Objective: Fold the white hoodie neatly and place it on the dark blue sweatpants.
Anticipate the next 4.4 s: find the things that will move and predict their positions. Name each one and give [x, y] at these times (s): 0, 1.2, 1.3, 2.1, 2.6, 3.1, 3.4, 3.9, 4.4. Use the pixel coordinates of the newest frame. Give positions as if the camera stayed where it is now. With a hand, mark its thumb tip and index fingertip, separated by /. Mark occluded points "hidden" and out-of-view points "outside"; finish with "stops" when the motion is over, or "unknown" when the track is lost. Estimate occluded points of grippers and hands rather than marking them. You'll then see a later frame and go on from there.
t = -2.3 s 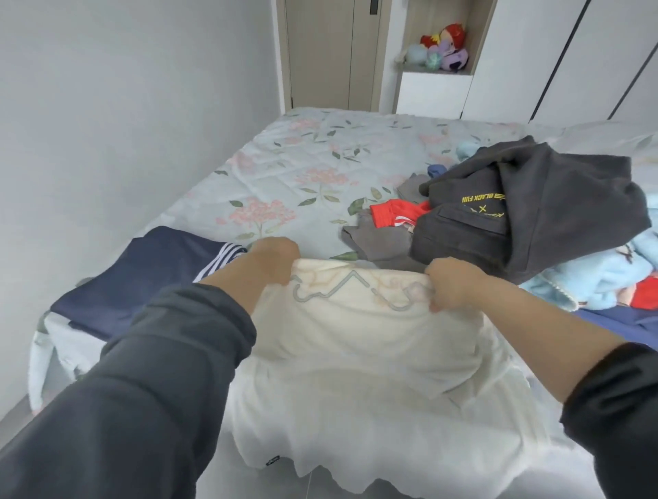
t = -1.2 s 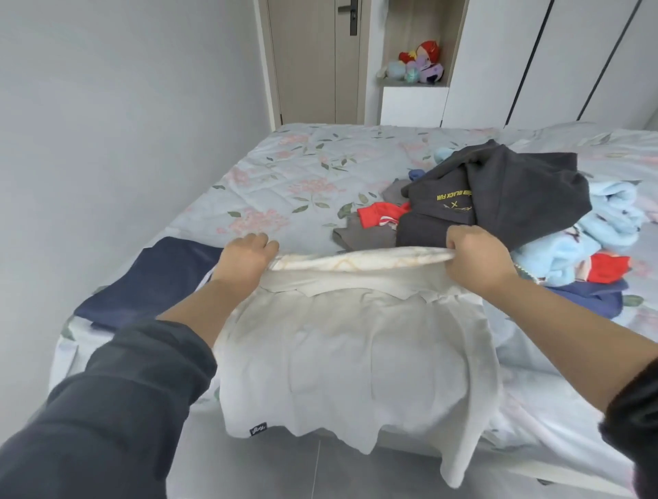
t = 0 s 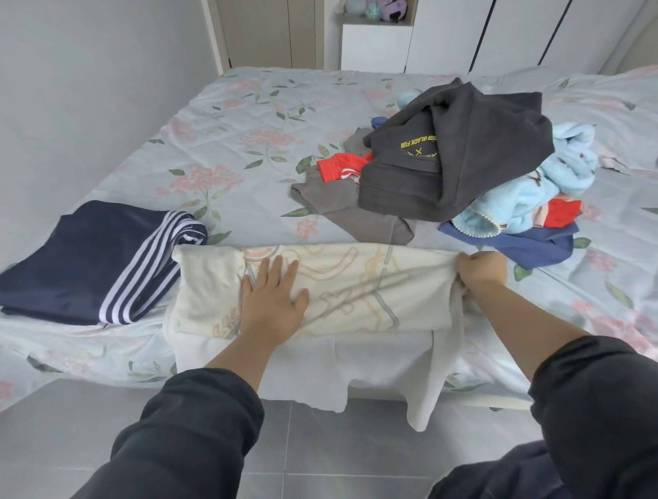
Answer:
white printed hoodie: [324, 314] [321, 318] [320, 313] [310, 316] [326, 317] [325, 277] [325, 259] [322, 277] [326, 272]
left hand: [302, 288]/[292, 258] [302, 290]/[294, 259] [301, 288]/[292, 258] [261, 279]/[258, 252] [247, 275]/[262, 230] [228, 188]/[230, 182] [221, 193]/[234, 182] [285, 246]/[291, 208] [318, 301]/[321, 273]
right hand: [466, 257]/[464, 272] [371, 282]/[372, 255] [399, 261]/[418, 243] [327, 280]/[328, 255] [360, 270]/[361, 242] [402, 193]/[407, 184] [404, 193]/[409, 186] [415, 248]/[435, 255] [454, 290]/[456, 286]

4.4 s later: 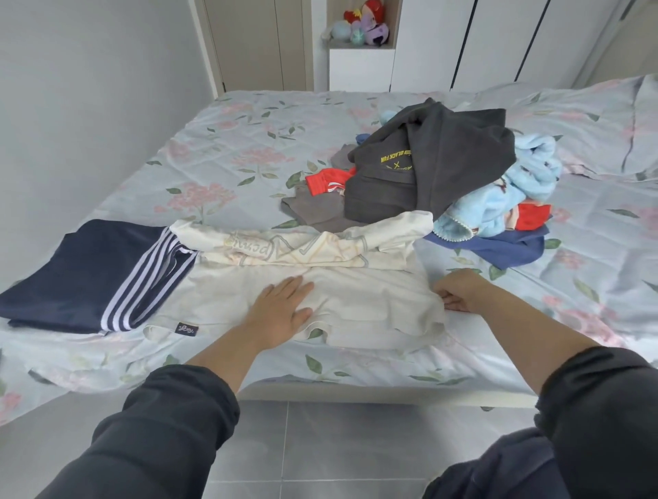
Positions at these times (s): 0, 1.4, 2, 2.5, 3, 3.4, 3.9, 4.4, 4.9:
white printed hoodie: [314, 278] [319, 280] [311, 307] [323, 306] [322, 303] [320, 303] [304, 309] stops
left hand: [307, 305]/[310, 279] [209, 241]/[219, 234] [211, 346]/[212, 330] [312, 299]/[305, 272] [311, 296]/[302, 269] [305, 296]/[303, 271] [205, 288]/[188, 269] [200, 295]/[168, 303] [170, 290]/[176, 272]
right hand: [433, 291]/[435, 286] [396, 220]/[392, 217] [427, 344]/[401, 327] [431, 257]/[434, 270] [403, 256]/[406, 239] [367, 281]/[378, 258] [326, 301]/[330, 277] stops

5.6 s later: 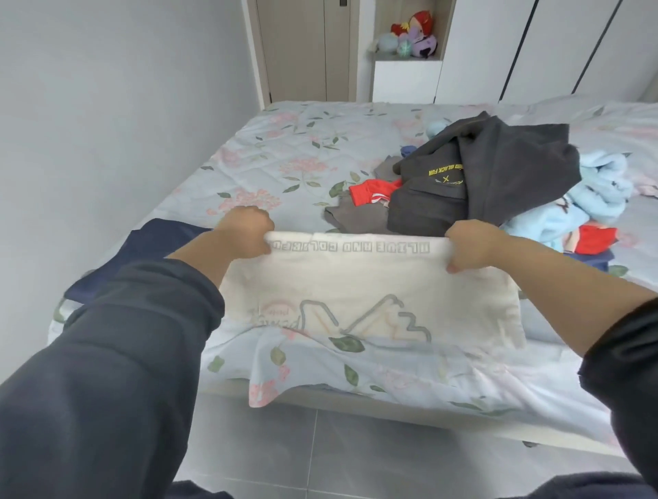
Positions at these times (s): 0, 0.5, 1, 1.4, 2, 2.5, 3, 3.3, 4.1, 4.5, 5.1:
white printed hoodie: [365, 288] [364, 303] [368, 309] [363, 304] [359, 304] [346, 304] [340, 303] [356, 304] [440, 308] [452, 313] [440, 313]
left hand: [268, 246]/[262, 241] [258, 300]/[273, 293] [233, 291]/[220, 271] [214, 281]/[213, 259] [323, 285]/[326, 262] [272, 262]/[279, 239] [247, 283]/[231, 295] [263, 261]/[257, 261] [406, 292]/[404, 270] [422, 311]/[414, 281] [372, 268]/[363, 258]
right hand: [449, 271]/[456, 255] [479, 333]/[459, 310] [498, 301]/[508, 289] [511, 279]/[510, 281] [465, 273]/[472, 251] [372, 291]/[381, 271] [349, 304]/[355, 277] [359, 299]/[361, 283] [481, 305]/[480, 293] [507, 284]/[512, 293] [508, 278]/[510, 297]

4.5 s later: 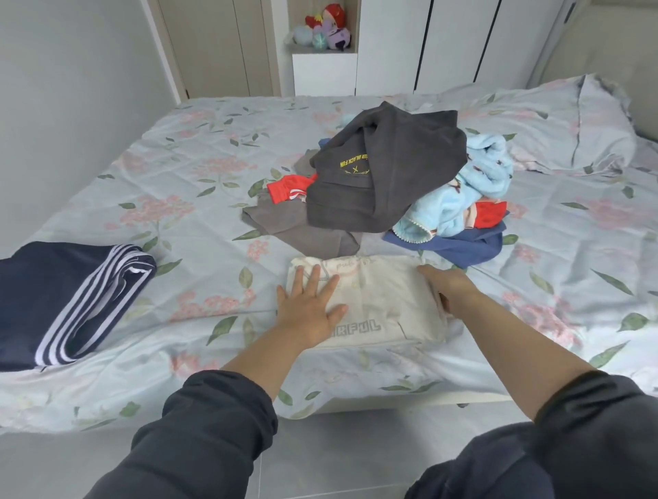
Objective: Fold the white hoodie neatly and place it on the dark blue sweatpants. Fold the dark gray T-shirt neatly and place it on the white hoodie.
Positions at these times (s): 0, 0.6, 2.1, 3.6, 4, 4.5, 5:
white printed hoodie: [368, 300] [361, 306] [326, 267] [51, 292] stops
left hand: [342, 303]/[334, 273] [292, 266]/[284, 257] [254, 272]/[264, 276] [77, 280]/[81, 267] [262, 320]/[257, 317] [278, 404]/[281, 409] [318, 294]/[320, 264]
right hand: [417, 265]/[424, 273] [420, 258]/[425, 275] [366, 241]/[361, 250] [112, 289]/[117, 285] [307, 295]/[298, 296] [360, 392]/[363, 401] [372, 301]/[375, 282]

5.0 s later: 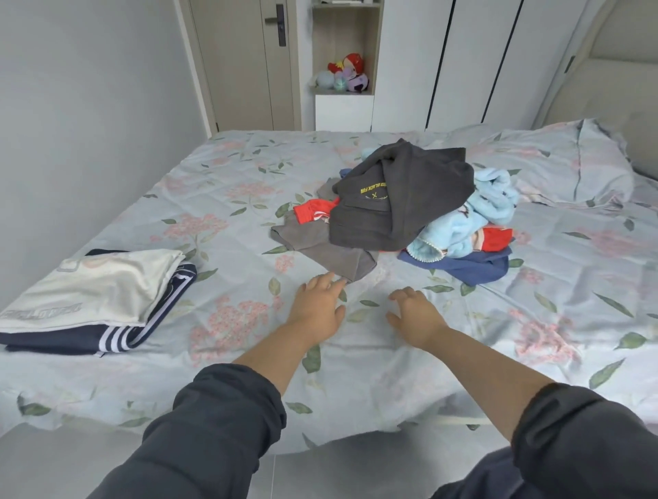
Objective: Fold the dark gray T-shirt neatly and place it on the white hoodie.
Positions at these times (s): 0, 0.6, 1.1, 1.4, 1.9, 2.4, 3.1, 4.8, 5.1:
dark gray garment with yellow print: [399, 193] [399, 193] [380, 199] [365, 203] [323, 231] [307, 235] [280, 199] hidden [328, 302]
left hand: [341, 302]/[343, 275] [358, 243]/[357, 212] [377, 183]/[336, 139] [352, 153]/[339, 109] [261, 51]/[277, 62] outside outside unknown
right hand: [388, 310]/[391, 294] [411, 230]/[403, 207] [398, 123]/[386, 122] [384, 47]/[368, 39] [350, 16]/[333, 33] [302, 63]/[290, 38] outside unknown

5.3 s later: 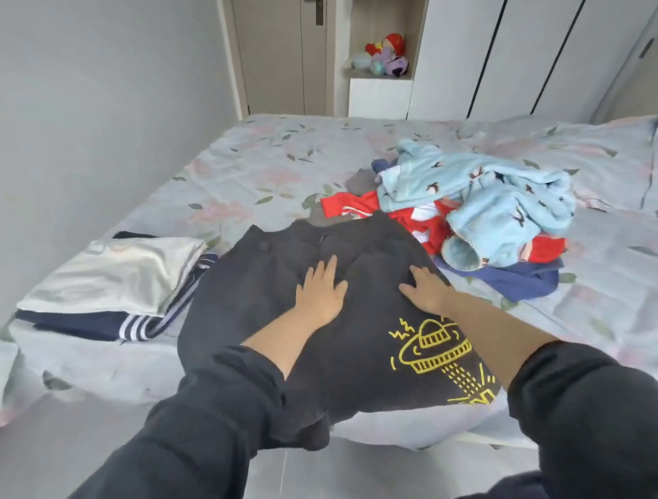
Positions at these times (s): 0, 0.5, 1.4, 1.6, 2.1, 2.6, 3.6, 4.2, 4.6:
dark gray garment with yellow print: [334, 324] [327, 320] [308, 310] [312, 311] [326, 316] [330, 315] [319, 320] stops
left hand: [340, 281]/[328, 256] [348, 314]/[342, 289] [336, 306]/[338, 295] [335, 306]/[338, 295] [336, 307]/[338, 295] [337, 310]/[338, 294] [374, 313]/[382, 316] [379, 328]/[388, 316] [356, 340]/[364, 317]
right hand: [402, 284]/[413, 267] [449, 315]/[476, 317] [415, 321]/[408, 314] [428, 306]/[418, 295] [481, 341]/[453, 350] [483, 345]/[484, 349] [448, 386]/[446, 402] [457, 351]/[469, 373] [467, 344]/[483, 360]

